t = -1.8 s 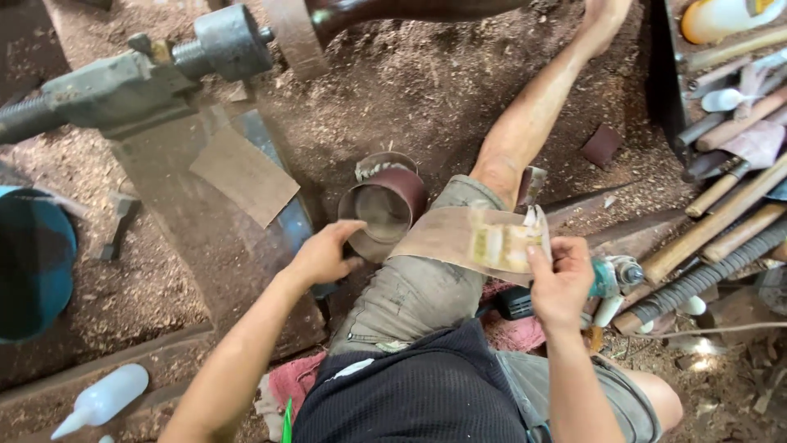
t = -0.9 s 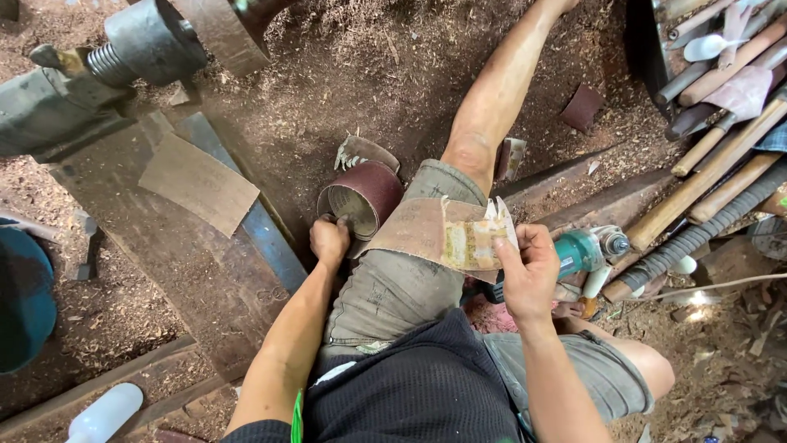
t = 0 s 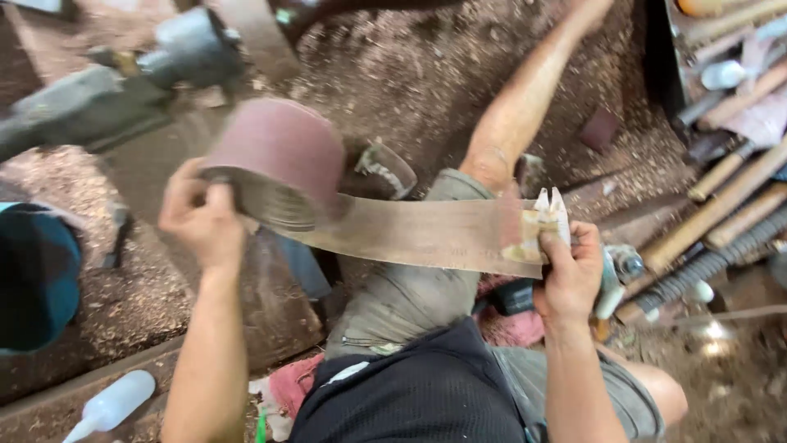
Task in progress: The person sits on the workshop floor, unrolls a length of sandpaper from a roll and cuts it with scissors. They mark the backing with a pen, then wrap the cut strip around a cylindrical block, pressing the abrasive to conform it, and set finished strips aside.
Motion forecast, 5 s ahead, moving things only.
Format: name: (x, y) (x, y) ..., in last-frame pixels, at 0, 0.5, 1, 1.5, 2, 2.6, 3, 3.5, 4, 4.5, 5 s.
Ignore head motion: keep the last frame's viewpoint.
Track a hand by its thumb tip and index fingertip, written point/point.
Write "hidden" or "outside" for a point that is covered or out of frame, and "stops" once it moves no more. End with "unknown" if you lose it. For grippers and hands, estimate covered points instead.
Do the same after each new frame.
dark maroon sandpaper roll: (275, 166) (185, 228) (226, 282) (239, 281) (246, 281) (258, 279) (263, 275) (256, 280) (253, 280) stops
worn, frayed sandpaper piece: (534, 231) (367, 283) hidden hidden hidden hidden (318, 281) (317, 286) hidden hidden hidden
left hand: (217, 184)/(215, 184) (137, 260)/(142, 278) (186, 305)/(176, 308) (201, 308)/(195, 310) (208, 290)/(199, 292) (227, 298)/(215, 286) (236, 306)/(220, 291) (227, 306)/(212, 291) (251, 318)/(254, 310) (270, 319)/(262, 312) (280, 326)/(271, 320)
right hand: (544, 236)/(561, 229) (398, 271)/(381, 249) (245, 345)/(243, 328) (259, 331)/(264, 322) (257, 327)/(255, 320) (257, 310)/(258, 305) (271, 317)/(278, 309) (264, 319)/(267, 311) (280, 318)/(281, 309) (300, 296)/(305, 280) (297, 283)/(307, 277)

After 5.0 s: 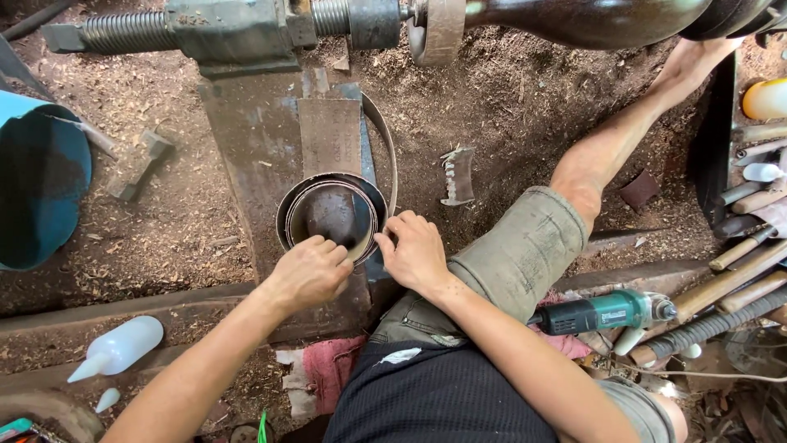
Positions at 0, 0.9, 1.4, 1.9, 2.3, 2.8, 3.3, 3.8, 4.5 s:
dark maroon sandpaper roll: (332, 221) (309, 205) stops
worn, frayed sandpaper piece: hidden hidden (559, 350) (612, 375) (620, 361) (616, 358) (566, 362) (630, 426) (568, 351)
long yellow-backed P120 sandpaper strip: hidden (451, 223) (551, 266) (553, 281) (572, 259) (565, 253) (525, 252) (575, 263) (573, 253)
left hand: (345, 277)/(337, 269) (408, 214)/(416, 213) (488, 287)/(502, 270) (393, 212)/(411, 211) (427, 186)/(417, 203) (420, 188)/(408, 199) (592, 292)/(628, 230) (660, 322)/(635, 305) (655, 362)/(696, 331)
right hand: (375, 239)/(385, 236) (457, 292)/(521, 217) (622, 318)/(590, 300) (663, 347)/(629, 327) (670, 337)/(644, 317) (670, 336)/(650, 314) (619, 335)/(577, 315) (653, 428)/(697, 409) (605, 351)/(601, 347)

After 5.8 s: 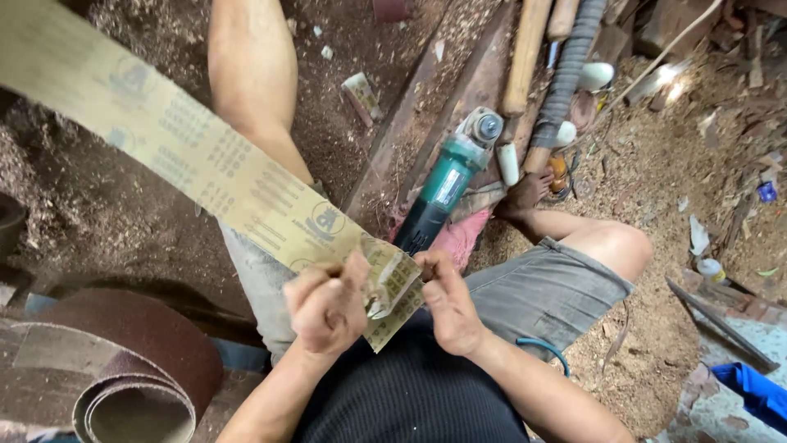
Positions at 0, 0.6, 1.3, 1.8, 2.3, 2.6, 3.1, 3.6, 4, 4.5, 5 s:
worn, frayed sandpaper piece: (389, 290) (350, 305) (345, 315) (347, 319) (342, 322) (343, 323) (337, 318) (324, 302) (310, 297) (300, 287) (300, 285)
long yellow-backed P120 sandpaper strip: (191, 154) (243, 183) (239, 196) (248, 198) (251, 199) (251, 199) (257, 190) (236, 150) (244, 138) (243, 162) (231, 169)
left hand: (344, 269)/(326, 280) (302, 282)/(288, 277) (310, 286)/(300, 286) (307, 298)/(301, 295) (297, 301)/(298, 296) (297, 301)/(300, 298) (286, 289)/(265, 265) (278, 273)/(271, 256) (272, 266)/(279, 250) (265, 251)/(264, 235) (272, 251)/(265, 235)
right hand: (421, 292)/(415, 264) (398, 328)/(393, 288) (394, 329)/(389, 307) (394, 325)/(386, 308) (395, 337)/(381, 316) (395, 342)/(380, 320) (396, 336)/(381, 321) (382, 317)/(365, 293) (361, 318)/(342, 283) (354, 318)/(333, 270) (350, 312)/(325, 279)

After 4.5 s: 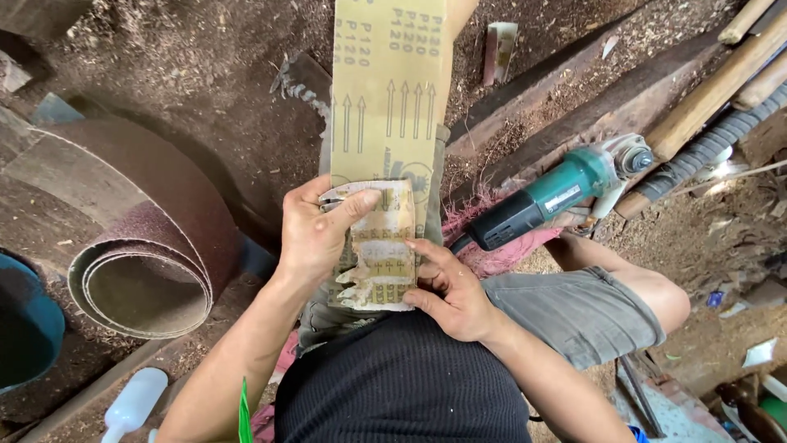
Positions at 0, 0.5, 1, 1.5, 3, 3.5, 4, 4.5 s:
worn, frayed sandpaper piece: (379, 246) (384, 246) (385, 253) (384, 250) (390, 352) (395, 364) (382, 353) (423, 394)
long yellow-backed P120 sandpaper strip: (389, 92) (376, 94) (371, 98) (365, 97) (648, 170) (684, 225) (553, 349) (611, 313)
teal-handled scissors: hidden hidden hidden hidden (533, 392) (551, 423) (502, 354) (519, 374)
left hand: (374, 197)/(373, 179) (380, 200)/(376, 180) (383, 202)/(377, 183) (378, 206)/(369, 181) (446, 305)/(455, 267) (455, 326)/(469, 292) (465, 321)/(475, 295) (470, 339)/(469, 308)
right hand: (409, 297)/(411, 242) (412, 292)/(408, 250) (396, 333)/(403, 259) (402, 315)/(405, 266) (521, 410)/(541, 372) (532, 435)/(535, 375) (497, 430)/(494, 362) (496, 405)/(484, 337)

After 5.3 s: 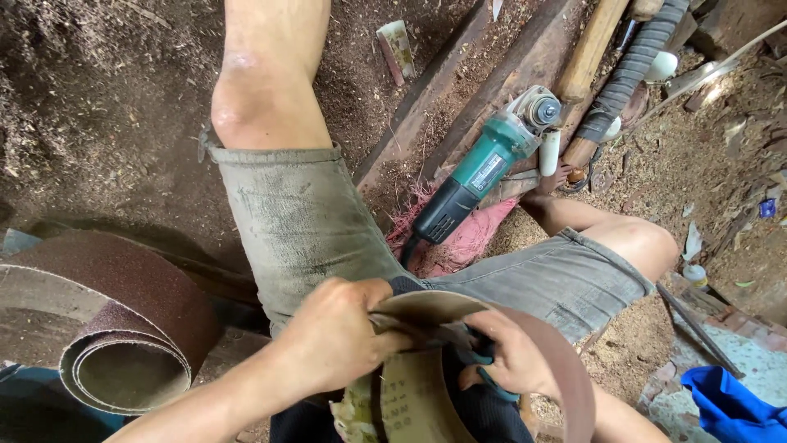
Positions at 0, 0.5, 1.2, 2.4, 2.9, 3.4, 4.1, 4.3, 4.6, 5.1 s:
worn, frayed sandpaper piece: (359, 406) (357, 412) (372, 404) (441, 194) hidden hidden hidden hidden hidden hidden
long yellow-backed P120 sandpaper strip: (516, 326) (524, 343) (485, 293) (565, 252) (589, 253) (539, 236) stops
short rectangular yellow-backed sandpaper piece: hidden hidden hidden (478, 190) (510, 217) (407, 269) (407, 315) (408, 327) (412, 345) (425, 364)
teal-handled scissors: (473, 349) (464, 352) (450, 336) (549, 233) (549, 204) (538, 321) (484, 338) (478, 344) (470, 344) (477, 346)
left hand: (407, 338)/(385, 321) (411, 344)/(381, 331) (406, 343)/(401, 319) (331, 151)/(344, 133) (527, 241)/(542, 179) (432, 232)/(429, 222) (427, 286)/(435, 263) (422, 298)/(426, 289) (424, 312)/(429, 299) (430, 337)/(443, 316)
right hand: (458, 380)/(454, 317) (451, 375)/(450, 327) (436, 359)/(454, 337) (501, 235)/(499, 213) (510, 232)/(521, 198) (514, 361)/(514, 287) (467, 407)/(471, 315) (463, 408)/(475, 325) (452, 398)/(478, 344) (455, 387)/(495, 340)

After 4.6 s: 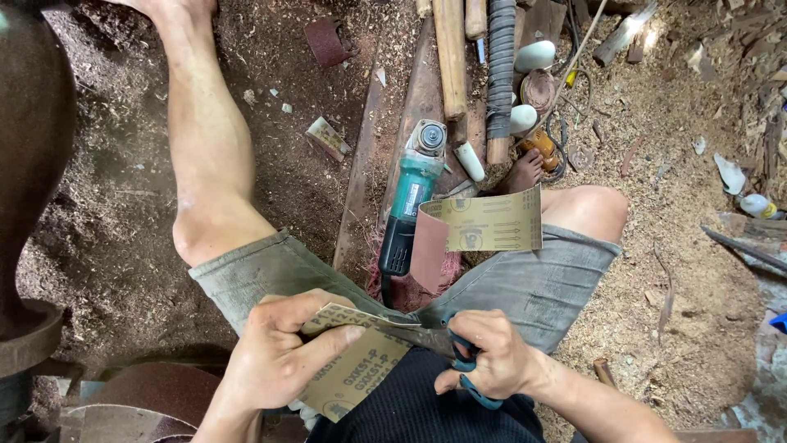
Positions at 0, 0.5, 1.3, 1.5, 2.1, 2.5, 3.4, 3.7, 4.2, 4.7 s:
short rectangular yellow-backed sandpaper piece: (352, 361) (374, 373) (392, 381) (393, 384) (396, 385) (385, 357) (382, 347) (384, 383) (382, 393) (384, 396)
teal-handled scissors: (448, 345) (441, 344) (438, 335) (438, 337) (437, 339) (485, 314) (534, 372) (541, 343) (473, 339) (470, 345)
left hand: (353, 331)/(358, 319) (372, 349)/(381, 329) (390, 358)/(399, 338) (391, 359)/(397, 342) (392, 358)/(401, 339) (379, 322)/(381, 306) (354, 281)/(374, 280) (397, 316)/(413, 317) (404, 323)/(411, 325) (400, 336)/(407, 327)
right hand: (442, 399)/(458, 342) (429, 386)/(459, 333) (432, 348)/(455, 314) (435, 351)/(457, 318) (442, 341)/(465, 324) (471, 340)/(506, 315) (514, 404)/(527, 340) (518, 379)/(526, 324) (468, 400)/(470, 324) (464, 412)/(487, 329)

